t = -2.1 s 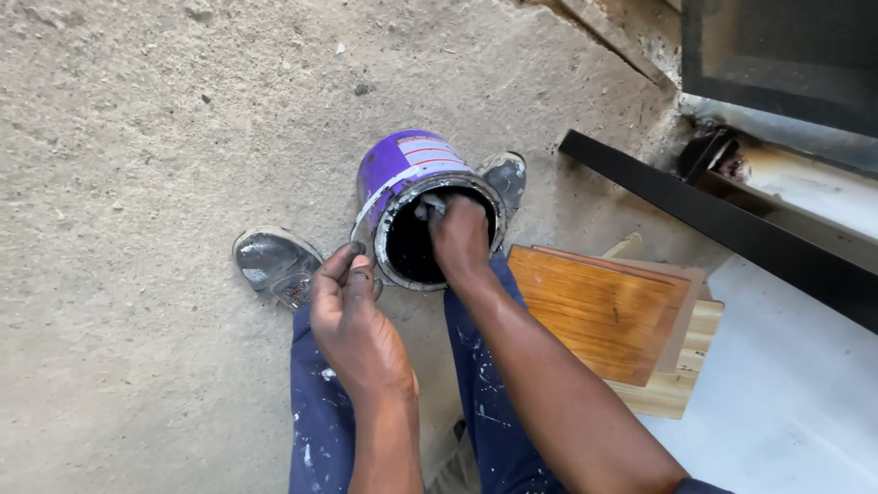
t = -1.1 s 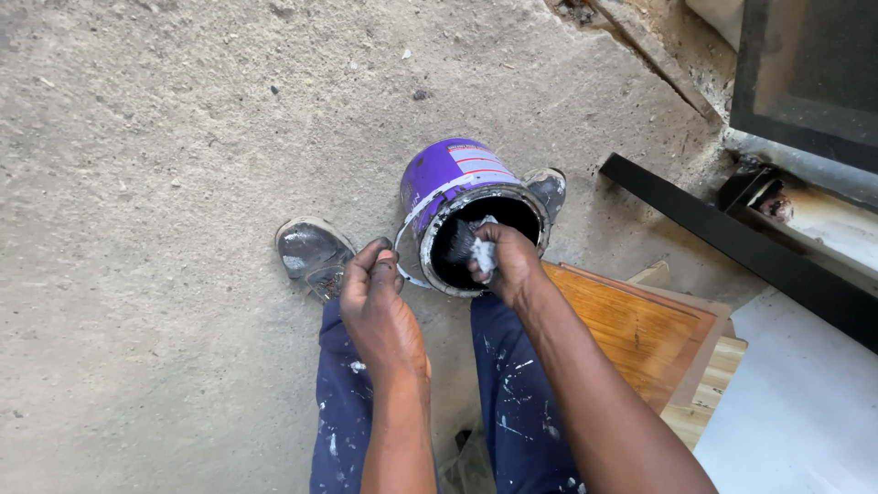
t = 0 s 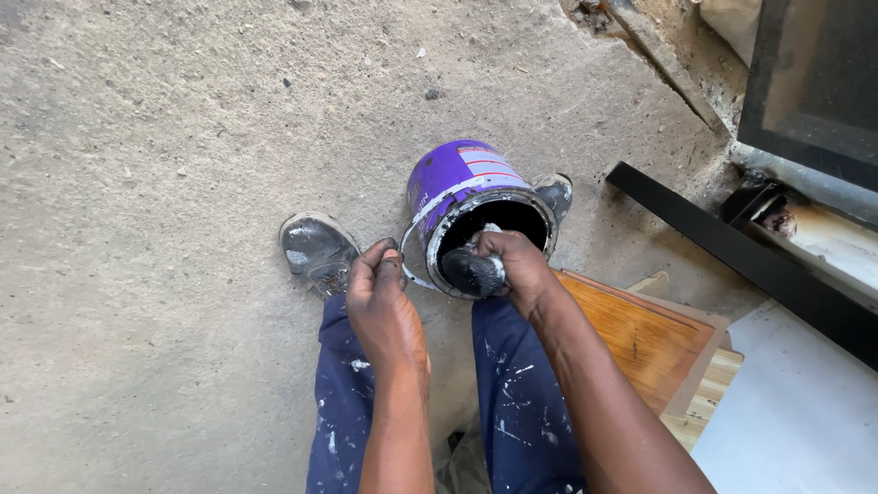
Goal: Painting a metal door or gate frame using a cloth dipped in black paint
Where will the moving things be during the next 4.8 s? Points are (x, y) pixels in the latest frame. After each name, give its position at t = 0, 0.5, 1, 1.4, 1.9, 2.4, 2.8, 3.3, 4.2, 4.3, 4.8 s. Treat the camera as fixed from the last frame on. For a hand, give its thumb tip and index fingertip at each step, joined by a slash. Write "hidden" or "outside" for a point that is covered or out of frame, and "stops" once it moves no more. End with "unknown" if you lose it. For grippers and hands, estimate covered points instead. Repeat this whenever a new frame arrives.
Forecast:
purple paint can with white handle: (481, 217) (481, 217) (481, 217) (481, 217) (481, 217) (481, 217) (481, 217) (481, 217) (507, 204) (523, 204) (544, 169)
white cloth wad stained with black paint: (475, 269) (471, 257) (470, 252) (477, 275) (481, 227) (488, 257) (469, 258) (469, 262) (514, 232) (523, 230) (604, 266)
left hand: (395, 253)/(392, 237) (410, 271)/(401, 244) (412, 269)/(398, 245) (405, 268)/(397, 242) (404, 266)/(400, 239) (404, 263)/(398, 239) (410, 265)/(396, 245) (418, 271)/(403, 251) (462, 274)/(463, 244) (476, 272)/(477, 243) (512, 265)/(496, 213)
right hand: (482, 255)/(474, 251) (478, 243)/(481, 245) (475, 241)/(476, 246) (484, 265)/(481, 270) (477, 232)/(483, 233) (501, 241)/(501, 244) (475, 245)/(476, 238) (481, 246)/(479, 251) (523, 227)/(517, 226) (538, 223)/(529, 219) (625, 263)/(609, 255)

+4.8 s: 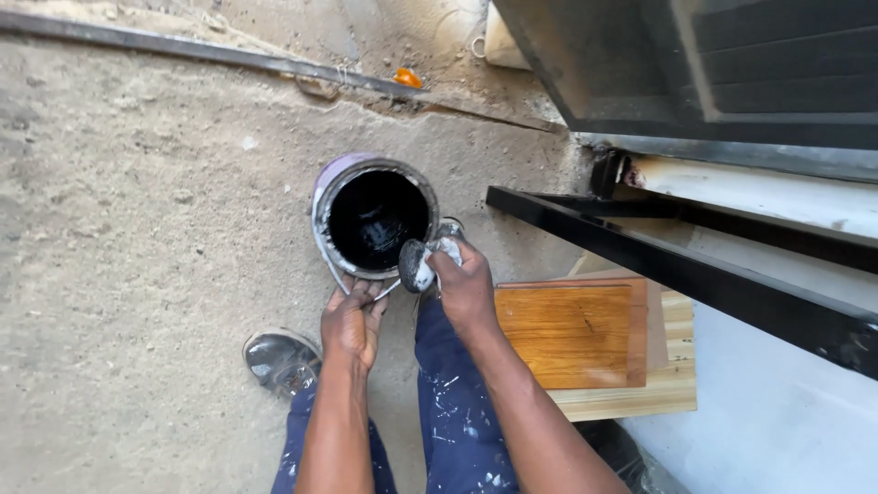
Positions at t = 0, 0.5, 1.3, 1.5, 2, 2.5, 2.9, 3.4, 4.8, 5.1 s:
purple paint can with white handle: (375, 217) (346, 205) stops
white cloth wad stained with black paint: (424, 263) (461, 343) (562, 432) (556, 425) (431, 228) (555, 164) (565, 169) (594, 187) hidden (555, 173)
left hand: (376, 297)/(356, 266) (355, 358)/(351, 342) (484, 441)/(490, 423) (486, 431)/(487, 424) (381, 320)/(397, 313) (441, 211)/(454, 200) (477, 189)/(487, 184) (492, 184)/(502, 182) (506, 176)/(515, 174) (501, 176)/(511, 172)
right hand: (431, 254)/(427, 254) (474, 309)/(467, 320) (585, 418)/(557, 400) (577, 418)/(550, 398) (439, 221)/(440, 212) (566, 165)/(556, 154) (581, 165)/(564, 165) (589, 177)/(595, 180) (568, 154)/(571, 152) (566, 168)/(556, 170)

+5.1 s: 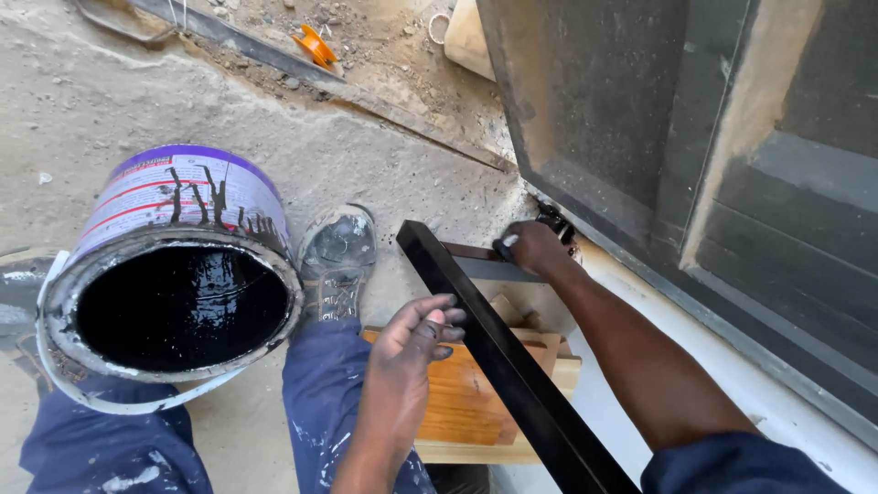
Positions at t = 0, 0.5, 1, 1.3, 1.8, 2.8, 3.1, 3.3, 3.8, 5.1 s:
white cloth wad stained with black paint: (505, 247) (497, 246) (508, 258) (470, 246) (527, 254) (529, 258) (529, 259) (530, 260) (486, 258) (501, 292)
left hand: (436, 319)/(452, 302) (439, 316)/(456, 299) (435, 310)/(449, 293) (439, 320)/(455, 303) (444, 324)/(459, 310) (442, 323)/(460, 310) (428, 320)/(446, 303) (424, 318)/(440, 299) (421, 315)/(438, 298) (409, 315)/(425, 294)
right hand: (518, 250)/(507, 243) (508, 248)/(494, 239) (520, 261)/(501, 252) (486, 246)/(468, 241) (529, 256)/(524, 249) (524, 237)/(529, 238) (531, 243)/(537, 246) (538, 261)/(524, 253) (501, 257)/(483, 252) (504, 292)/(491, 290)

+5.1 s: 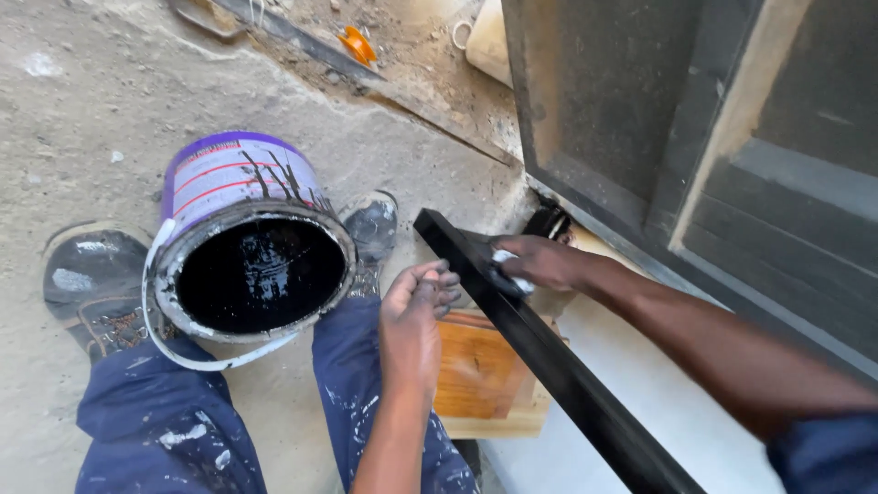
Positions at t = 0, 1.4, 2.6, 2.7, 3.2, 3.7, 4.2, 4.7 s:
white cloth wad stained with black paint: (508, 272) (659, 420) (517, 256) (506, 263) (476, 241) (505, 249) (517, 247) (365, 42)
left hand: (433, 285)/(446, 268) (443, 309)/(460, 299) (448, 301)/(462, 294) (446, 302)/(460, 295) (449, 296)/(464, 291) (446, 295)/(461, 287) (441, 305)/(457, 295) (306, 376)/(328, 357)
right hand: (511, 271)/(498, 270) (669, 423)/(642, 431) (518, 261)/(527, 254) (501, 259)/(507, 256) (476, 243)/(478, 240) (513, 252)/(504, 245) (517, 251)/(519, 244) (370, 39)/(403, 35)

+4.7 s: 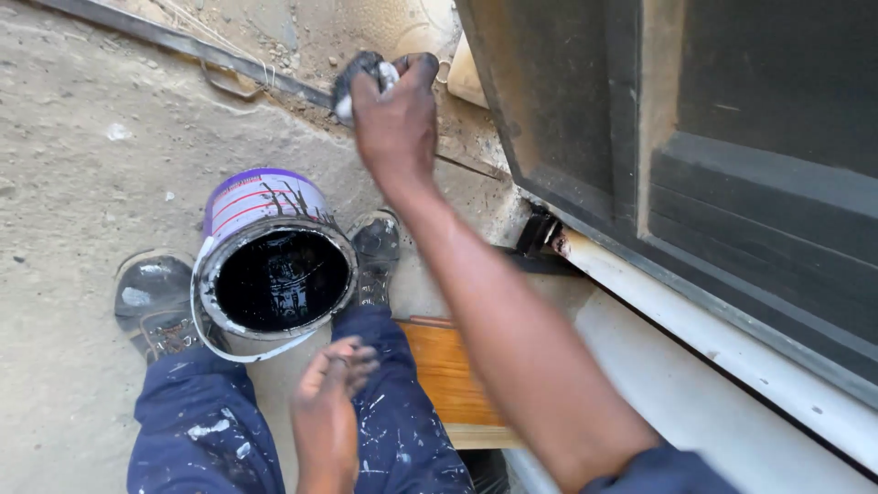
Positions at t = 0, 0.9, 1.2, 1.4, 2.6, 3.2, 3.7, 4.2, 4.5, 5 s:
white cloth wad stained with black paint: (362, 85) (268, 262) (270, 247) (270, 244) (283, 280) (302, 263) (286, 234) (289, 235) (295, 256) (279, 273)
left hand: (344, 362)/(361, 346) (185, 329)/(187, 312) (167, 326)/(173, 312) (162, 327)/(167, 312) (181, 333)/(174, 311) (227, 332)/(206, 307) (227, 326)/(205, 305) (217, 330)/(199, 309) (210, 333)/(194, 310) (216, 338)/(200, 311)
right hand: (365, 82)/(390, 76) (263, 267)/(281, 240) (268, 256)/(284, 242) (268, 252)/(282, 241) (284, 260)/(291, 257) (303, 256)/(307, 246) (288, 245)/(300, 233) (291, 232)/(300, 232) (291, 238)/(316, 227) (282, 252)/(289, 252)

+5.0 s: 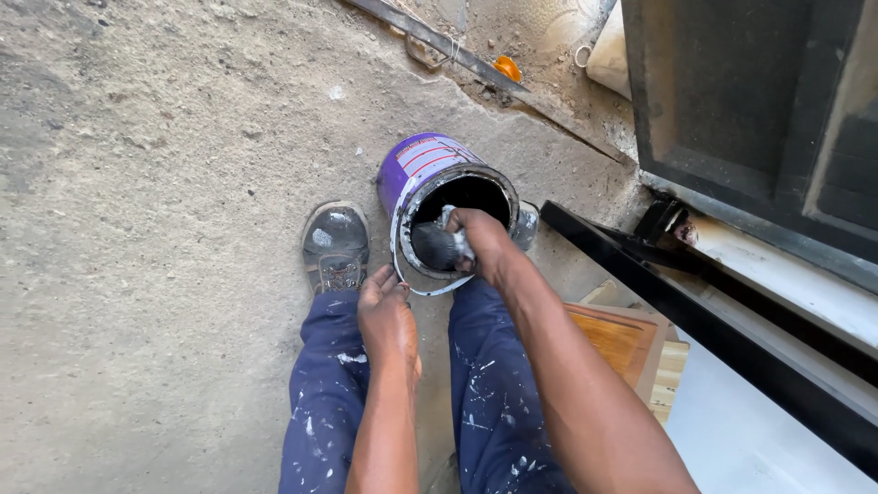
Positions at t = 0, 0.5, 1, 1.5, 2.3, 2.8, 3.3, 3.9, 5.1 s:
purple paint can with white handle: (447, 206) (447, 206) (452, 216) (453, 219) (522, 218) (510, 226) stops
white cloth wad stained with black paint: (440, 244) (439, 242) (478, 257) (511, 293) (557, 295) (549, 306) (548, 359) (590, 432) (673, 323)
left hand: (405, 290)/(386, 267) (422, 299)/(401, 274) (421, 293)/(390, 272) (423, 297)/(418, 265) (476, 290)/(461, 243) (477, 300)/(467, 281) (494, 323)/(485, 329) (553, 406)/(564, 392) (709, 493)/(680, 460)
right hand: (449, 226)/(448, 228) (451, 230)/(448, 231) (495, 239)/(487, 244) (523, 281)/(520, 273) (577, 278)/(574, 275) (561, 306)/(560, 294) (564, 353)/(561, 343) (612, 422)/(603, 418) (681, 323)/(685, 312)

